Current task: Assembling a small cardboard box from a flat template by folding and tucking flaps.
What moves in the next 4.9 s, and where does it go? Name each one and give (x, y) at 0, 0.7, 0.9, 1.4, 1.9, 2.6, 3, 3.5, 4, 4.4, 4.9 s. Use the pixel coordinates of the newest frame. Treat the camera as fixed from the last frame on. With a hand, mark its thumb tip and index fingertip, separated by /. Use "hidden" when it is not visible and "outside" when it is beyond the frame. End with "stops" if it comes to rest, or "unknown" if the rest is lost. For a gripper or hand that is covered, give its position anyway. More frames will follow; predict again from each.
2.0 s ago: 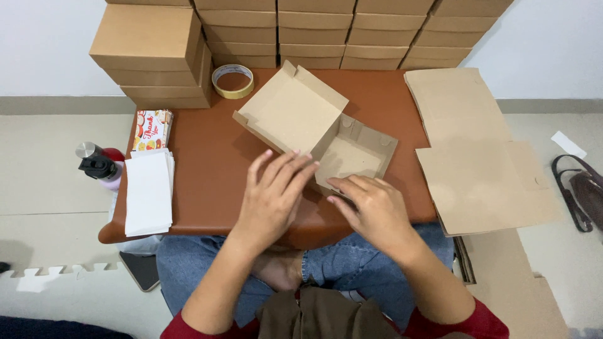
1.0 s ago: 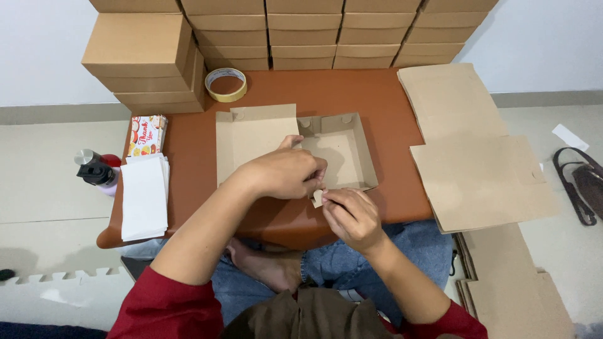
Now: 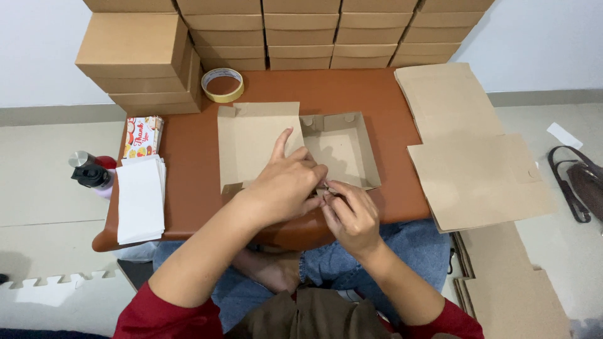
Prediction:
left hand: (316, 199)/(315, 184) (315, 188)/(317, 177) (291, 199)/(299, 167) (236, 199)/(227, 180) (240, 199)/(246, 195) (266, 190)/(268, 191) (265, 188)/(264, 187) (264, 186)/(260, 187) (267, 182)/(257, 188) (269, 179)/(265, 182) (264, 203)/(260, 187)
right hand: (326, 191)/(329, 198) (330, 188)/(328, 187) (333, 184)/(325, 185) (331, 185)/(328, 180) (304, 202)/(300, 179) (275, 207)/(275, 207) (274, 204)/(276, 209) (272, 201)/(275, 210) (270, 197)/(274, 206) (278, 191)/(277, 199) (280, 203)/(281, 202)

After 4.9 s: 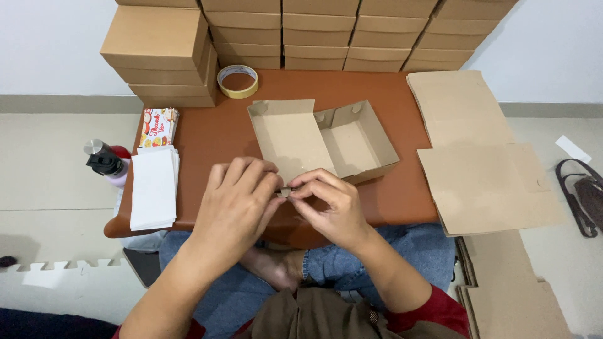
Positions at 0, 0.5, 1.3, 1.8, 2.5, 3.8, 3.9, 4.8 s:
small brown cardboard box with hinged lid: (321, 144) (316, 149) (339, 164) (341, 161) (340, 161) (327, 156) (325, 153) (315, 122)
left hand: (279, 198)/(276, 183) (294, 219)/(289, 170) (329, 213)/(330, 207) (348, 217)/(344, 219) (352, 218)/(356, 223) (363, 211)/(364, 186) (347, 203)/(347, 175) (307, 187)/(305, 178)
right hand: (293, 200)/(295, 199) (311, 205)/(298, 196) (395, 197)/(373, 184) (365, 207)/(362, 205) (369, 212)/(364, 211) (381, 205)/(373, 202) (396, 195)/(374, 190) (331, 190)/(332, 186)

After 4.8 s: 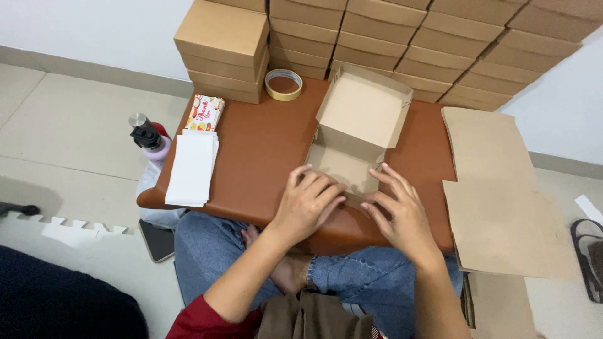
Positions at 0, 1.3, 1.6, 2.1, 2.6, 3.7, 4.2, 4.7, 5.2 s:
white paper sheet: (192, 169) (192, 169) (192, 169) (192, 169) (198, 157) (307, 139) (354, 170) (347, 171) (354, 169)
left hand: (343, 196)/(343, 187) (179, 190)/(180, 182) (190, 197)/(185, 180) (188, 193)/(189, 185) (181, 189)/(182, 182) (272, 145)/(267, 140) (320, 160)/(328, 161) (320, 158)/(323, 162) (328, 125)/(321, 123)
right hand: (364, 204)/(366, 200) (207, 190)/(205, 185) (202, 186)/(205, 186) (213, 189)/(209, 186) (212, 184)/(210, 183) (344, 145)/(341, 137) (364, 166)/(367, 177) (361, 171)/(362, 174) (397, 143)/(397, 137)

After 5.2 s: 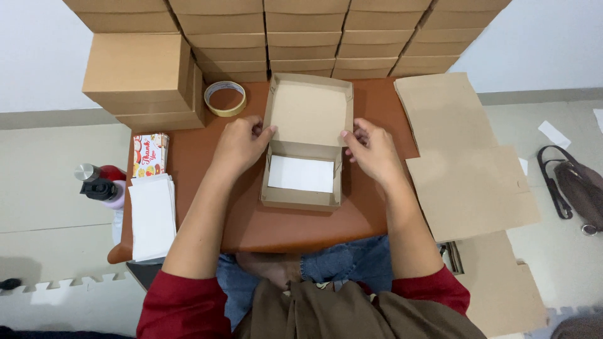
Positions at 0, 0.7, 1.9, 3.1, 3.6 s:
small brown cardboard box with hinged lid: (307, 141) (311, 175) (305, 182) (101, 30) (105, 27)
left hand: (270, 134)/(264, 132) (261, 165)/(260, 153) (277, 219)/(277, 209) (59, 73)/(40, 32) (62, 67)/(48, 35)
right hand: (346, 136)/(345, 128) (350, 163)/(340, 144) (346, 208)/(339, 193) (156, 69)/(142, 43) (161, 64)/(146, 39)

